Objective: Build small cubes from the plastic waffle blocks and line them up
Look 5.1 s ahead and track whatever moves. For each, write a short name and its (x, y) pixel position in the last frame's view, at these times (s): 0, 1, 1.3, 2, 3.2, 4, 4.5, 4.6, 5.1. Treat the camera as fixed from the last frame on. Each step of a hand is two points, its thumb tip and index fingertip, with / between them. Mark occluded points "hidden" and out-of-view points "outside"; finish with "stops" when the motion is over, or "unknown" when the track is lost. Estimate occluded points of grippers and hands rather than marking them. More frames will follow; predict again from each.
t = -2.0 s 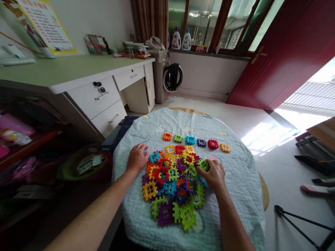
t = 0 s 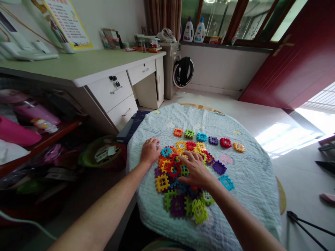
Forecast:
purple waffle block: hidden hidden hidden (218, 180) (219, 175) (222, 149) (213, 139) stops
pile of colorful waffle blocks: (186, 178) (188, 172) stops
left hand: (158, 147)/(160, 143) (180, 194)/(178, 173) (175, 182)/(176, 172) (166, 173)/(165, 164) (156, 146)/(156, 143) stops
right hand: (179, 180)/(176, 157) (196, 195)/(195, 178) (211, 185)/(209, 176) (217, 184)/(221, 177) (220, 182)/(217, 168) (220, 154)/(219, 143) (215, 144)/(211, 136) stops

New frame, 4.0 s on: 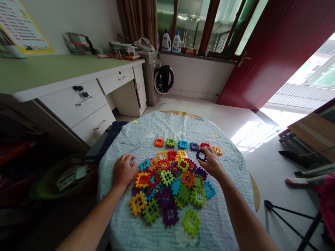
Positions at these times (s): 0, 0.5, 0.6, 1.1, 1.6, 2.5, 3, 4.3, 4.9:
purple waffle block: (202, 155) (194, 145) stops
left hand: (135, 161)/(135, 158) (134, 161)/(135, 158) (134, 162)/(135, 158) (134, 162)/(135, 158) (134, 161)/(135, 158) (154, 160)/(156, 157) (182, 165)/(180, 155) (137, 163)/(137, 161) (135, 164)/(136, 161)
right hand: (201, 161)/(199, 150) (196, 150)/(192, 142) (195, 150)/(192, 141) (194, 150)/(192, 142) (199, 159)/(198, 150) (211, 169)/(208, 170) (211, 170)/(208, 171) (186, 164)/(184, 160) (168, 160)/(159, 154)

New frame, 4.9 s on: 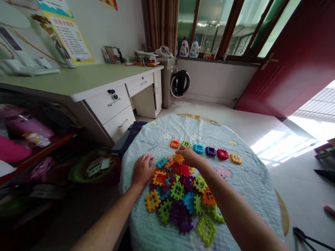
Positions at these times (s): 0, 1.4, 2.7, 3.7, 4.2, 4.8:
yellow waffle block: (178, 158) (219, 158) (235, 157) stops
right hand: (183, 162)/(175, 155) (220, 164)/(215, 153) (236, 163)/(231, 153) (224, 175)/(220, 168) (223, 182)/(218, 172) (225, 181)/(220, 173)

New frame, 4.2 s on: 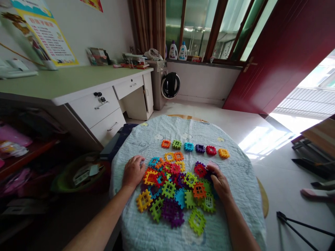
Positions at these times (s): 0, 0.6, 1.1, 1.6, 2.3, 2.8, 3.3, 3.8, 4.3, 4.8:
orange waffle block: (178, 156) (178, 156) (178, 156) (178, 157) (188, 157) (188, 161) stops
orange waffle block: (199, 190) (199, 190) (199, 190) (199, 190) (199, 190) (200, 192) (211, 183) (219, 178) (200, 162) (188, 160)
right hand: (212, 176)/(207, 167) (213, 175)/(209, 168) (210, 175)/(205, 169) (182, 159)/(175, 155) (186, 163)/(187, 156) (200, 199)/(194, 183) (210, 183)/(208, 178) (218, 181)/(219, 172) (199, 166)/(198, 157) (187, 163)/(188, 157)

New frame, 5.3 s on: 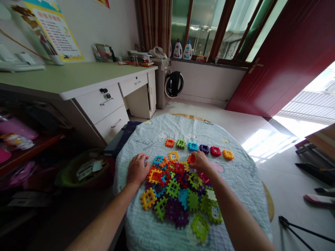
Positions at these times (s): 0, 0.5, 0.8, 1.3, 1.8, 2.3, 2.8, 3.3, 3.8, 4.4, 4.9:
orange waffle block: (192, 161) (174, 144) (169, 142) stops
orange waffle block: (192, 159) (175, 142) (169, 140) stops
left hand: (147, 162)/(149, 159) (147, 162)/(149, 159) (147, 162)/(149, 159) (147, 163)/(149, 159) (147, 162)/(149, 159) (150, 160)/(150, 160) (158, 158)/(156, 155) (160, 172)/(166, 163) (179, 175)/(182, 164) (168, 172)/(177, 164) (170, 171)/(176, 166)
right hand: (191, 164)/(192, 158) (174, 148)/(174, 140) (167, 146)/(169, 140) (167, 147)/(168, 139) (183, 146)/(184, 136) (219, 172)/(221, 169) stops

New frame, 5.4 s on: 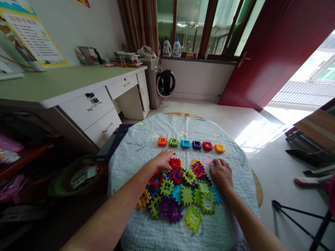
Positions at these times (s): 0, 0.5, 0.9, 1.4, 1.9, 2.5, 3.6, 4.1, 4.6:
red waffle block: (175, 164) (175, 164) (174, 163) (174, 162) (173, 162) (196, 148) (207, 144) stops
left hand: (170, 169)/(176, 156) (148, 155)/(148, 152) (144, 154)/(146, 154) stops
right hand: (212, 165)/(213, 162) (204, 162)/(203, 159) (176, 168)/(175, 161) (173, 167)/(174, 161) (174, 168)/(175, 162) (196, 154)/(195, 146) (209, 149)/(208, 137) (213, 169)/(211, 167) (214, 169)/(211, 167)

